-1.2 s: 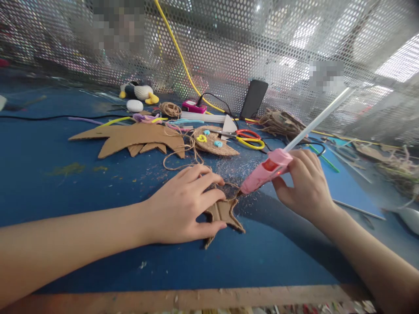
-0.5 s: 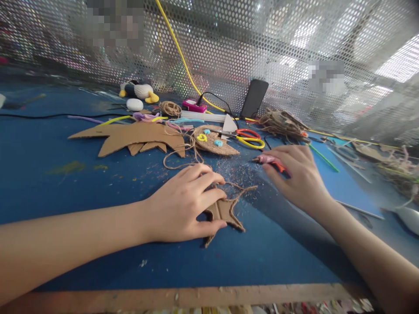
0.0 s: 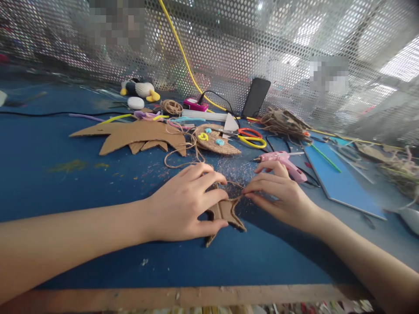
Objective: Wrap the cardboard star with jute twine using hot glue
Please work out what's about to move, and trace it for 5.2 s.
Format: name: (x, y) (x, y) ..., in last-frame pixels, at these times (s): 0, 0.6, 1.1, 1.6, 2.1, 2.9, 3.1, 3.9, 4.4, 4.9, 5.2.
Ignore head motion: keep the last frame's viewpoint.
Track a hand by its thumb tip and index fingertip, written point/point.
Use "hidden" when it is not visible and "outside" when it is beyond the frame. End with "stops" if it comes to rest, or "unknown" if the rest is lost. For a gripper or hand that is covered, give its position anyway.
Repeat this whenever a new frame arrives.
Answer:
small cardboard star: (225, 211) (225, 211) (225, 211) (225, 212) (225, 210) (237, 187) (237, 186) (235, 190) (233, 202) (231, 210) (231, 210)
jute twine: (233, 184) (233, 184) (233, 184) (233, 184) (229, 183) (227, 172) (232, 173) (238, 162) (235, 160) stops
left hand: (226, 220)/(226, 199) (225, 219)/(225, 202) (226, 220)/(226, 200) (226, 220)/(230, 200) (208, 197)/(209, 194) (219, 201)/(226, 180) (230, 196)/(228, 185) (224, 183)/(221, 187) (229, 189)/(224, 189) (227, 194)/(224, 195) (227, 192)/(227, 194)
right hand: (250, 193)/(244, 194) (249, 195)/(244, 195) (251, 199)/(242, 196) (251, 201)/(237, 198) (245, 205)/(243, 204) (255, 184)/(252, 190) (251, 189)/(245, 192) (245, 198)/(239, 192) (244, 201)/(232, 195) (243, 206)/(227, 199) (242, 206)/(228, 201)

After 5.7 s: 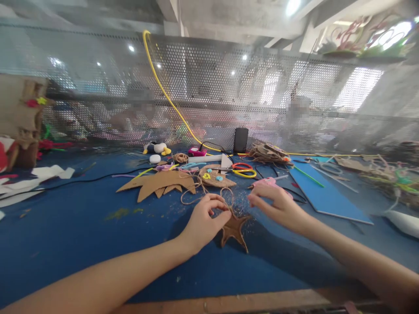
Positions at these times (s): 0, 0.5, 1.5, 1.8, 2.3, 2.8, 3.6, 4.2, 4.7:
small cardboard star: (234, 228) (235, 229) (235, 225) (235, 221) (222, 199) (221, 210) (221, 213) (222, 212) (230, 206)
scissors with red and yellow handles: (237, 169) (236, 170) (276, 185) (276, 184) (281, 198) (278, 203) (280, 205) (281, 204) (281, 198)
jute twine: (227, 191) (227, 191) (227, 192) (228, 191) (211, 186) (222, 192) (227, 196) (225, 194) (186, 197)
left hand: (228, 212)/(229, 215) (228, 212)/(229, 215) (230, 211)/(230, 214) (231, 225)/(228, 219) (220, 204)/(220, 200) (225, 212)/(226, 208) (228, 213)/(228, 215) (230, 212)/(230, 214) (229, 211)/(232, 211)
right hand: (248, 199)/(248, 206) (234, 172)/(235, 167) (274, 192)/(281, 188) (273, 189)/(278, 184) (280, 205)/(291, 197) (280, 208)/(293, 203) (294, 207)/(303, 203) (295, 203)/(307, 203) (295, 196)/(303, 199)

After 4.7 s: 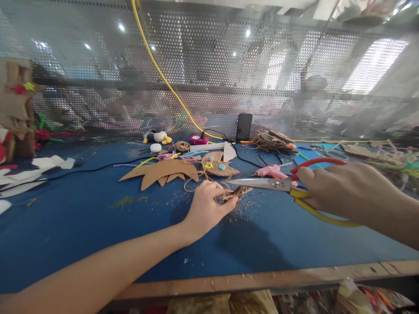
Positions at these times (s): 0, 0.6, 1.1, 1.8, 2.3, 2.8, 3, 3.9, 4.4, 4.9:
small cardboard star: (234, 194) (229, 185) (234, 198) (240, 211) (236, 202) (224, 184) (228, 187) (241, 212) stops
scissors with red and yellow handles: (287, 185) (269, 151) (242, 155) stops
jute twine: (189, 185) (189, 185) (189, 185) (189, 185) (189, 185) (235, 190) (241, 183) (229, 171) (222, 173) (222, 177)
left hand: (233, 198)/(236, 198) (229, 189)/(224, 186) (228, 197)/(225, 200) (233, 209)/(236, 201) (230, 199)/(231, 198) (219, 182)/(219, 183) (222, 187)/(221, 188) (239, 209)/(233, 209) (227, 186)/(234, 188) (209, 167)/(215, 167)
right hand: (303, 182)/(311, 185) (267, 156)/(275, 152) (242, 155)/(241, 154) (249, 197)/(242, 195) (247, 196)/(239, 187) (246, 189)/(242, 189) (250, 181)/(243, 182) (280, 150)/(269, 152) (254, 194)/(239, 189) (251, 188)/(241, 181)

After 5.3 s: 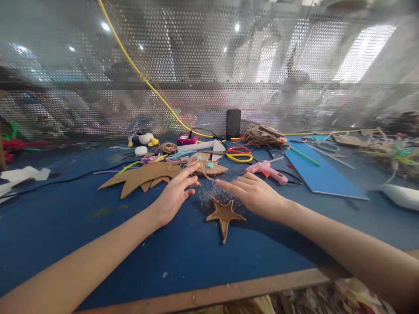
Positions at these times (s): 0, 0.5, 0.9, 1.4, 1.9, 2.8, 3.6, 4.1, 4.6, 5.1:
pink hot glue gun: (265, 169) (265, 169) (265, 169) (265, 169) (265, 169) (265, 169) (260, 168) (261, 166) (254, 153) (244, 176)
jute twine: (206, 174) (218, 189) (215, 187) (215, 186) (218, 201) (218, 202) (214, 198) (211, 193) (213, 192) (216, 196)
left hand: (196, 175)/(200, 167) (216, 202)/(217, 193) (203, 187)/(204, 193) (200, 184)/(203, 179) (209, 198)/(211, 199) (213, 200)/(217, 199) (210, 195)/(213, 197) (210, 197)/(211, 202) (208, 192)/(207, 198) (210, 196)/(211, 201)
right hand: (236, 190)/(219, 183) (230, 193)/(223, 190) (233, 188)/(226, 186) (230, 191)/(233, 193) (226, 198)/(224, 197) (225, 201)/(229, 202) (257, 175)/(266, 176) (263, 172)/(266, 167) (257, 163)/(261, 159) (250, 176)/(255, 178)

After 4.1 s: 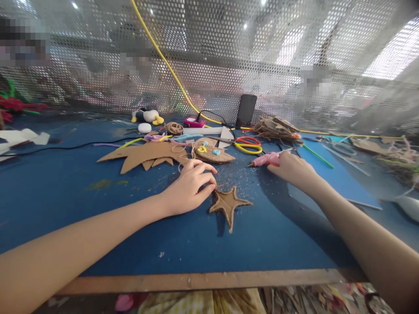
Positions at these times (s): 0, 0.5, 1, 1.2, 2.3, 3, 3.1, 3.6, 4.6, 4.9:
pink hot glue gun: (270, 160) (267, 145) (252, 167) (251, 169) (253, 166) (250, 166) (250, 166) (250, 169) (254, 173) (255, 174)
jute twine: (215, 181) (217, 180) (220, 184) (222, 187) (193, 157) (222, 188) stops
left hand: (215, 185)/(214, 190) (212, 179)/(210, 185) (215, 183)/(214, 188) (215, 187)/(216, 192) (219, 196)/(220, 201) (215, 187)/(215, 192) stops
right hand: (271, 166)/(275, 162) (268, 156)/(274, 151) (260, 168)/(265, 171) (259, 169)/(264, 172) (265, 162)/(260, 163) (258, 168)/(264, 171) (259, 168)/(263, 171) (260, 166)/(260, 170) (263, 167)/(259, 171) (264, 168)/(258, 170)

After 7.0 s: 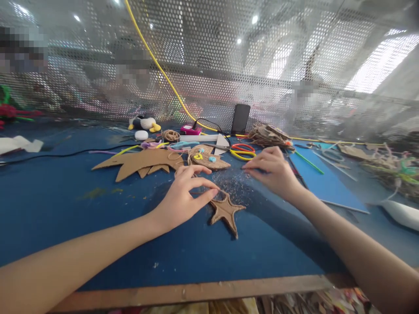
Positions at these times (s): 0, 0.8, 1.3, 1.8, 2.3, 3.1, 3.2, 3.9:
small cardboard star: (226, 211) (226, 212) (231, 224) (231, 225) (227, 222) stops
jute twine: (221, 191) (219, 183) (222, 183) (223, 184) (216, 172) (226, 190) (226, 190) (223, 201)
left hand: (214, 190)/(217, 193) (210, 208)/(212, 204) (214, 208)/(218, 203) (216, 210)/(216, 210) (207, 202)/(210, 201) (209, 191)/(211, 195) (210, 191)/(212, 195) (215, 198)/(219, 200)
right hand: (248, 171)/(245, 168) (251, 166)/(243, 155) (236, 184)/(231, 184) (236, 183)/(233, 185) (239, 187)/(230, 187) (242, 193)/(250, 196) (241, 199)/(241, 201) (230, 203)/(226, 204)

